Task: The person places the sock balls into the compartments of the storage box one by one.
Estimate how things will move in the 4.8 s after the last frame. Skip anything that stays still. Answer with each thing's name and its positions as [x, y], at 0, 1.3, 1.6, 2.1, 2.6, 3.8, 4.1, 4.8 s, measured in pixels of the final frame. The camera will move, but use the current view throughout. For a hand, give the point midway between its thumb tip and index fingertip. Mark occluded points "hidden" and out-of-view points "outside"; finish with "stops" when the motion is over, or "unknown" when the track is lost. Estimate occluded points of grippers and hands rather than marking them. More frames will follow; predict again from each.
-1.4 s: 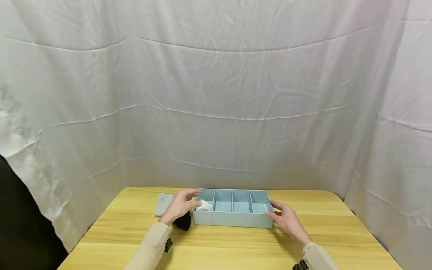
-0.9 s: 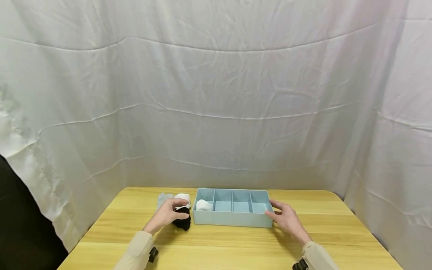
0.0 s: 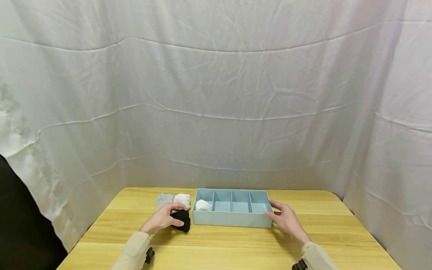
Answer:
black sock ball: [181, 221] [183, 200] [190, 196] [200, 193] [208, 194] [222, 203] stops
left hand: [187, 217] [187, 196] [193, 192] [202, 190] [211, 190] [226, 200] [225, 199] [219, 198]

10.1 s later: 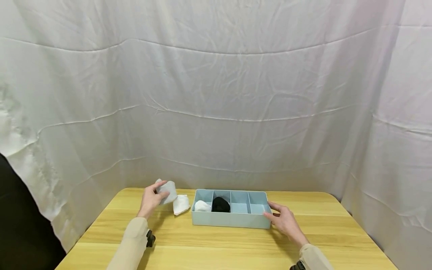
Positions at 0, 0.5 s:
gray sock ball: [167, 191] [177, 188]
left hand: [168, 186] [180, 184]

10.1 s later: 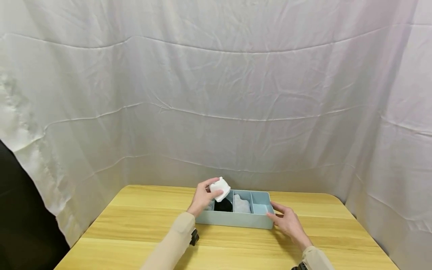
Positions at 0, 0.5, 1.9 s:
white sock ball: [220, 189] [234, 196] [260, 201]
left hand: [222, 185] [236, 191] [261, 196]

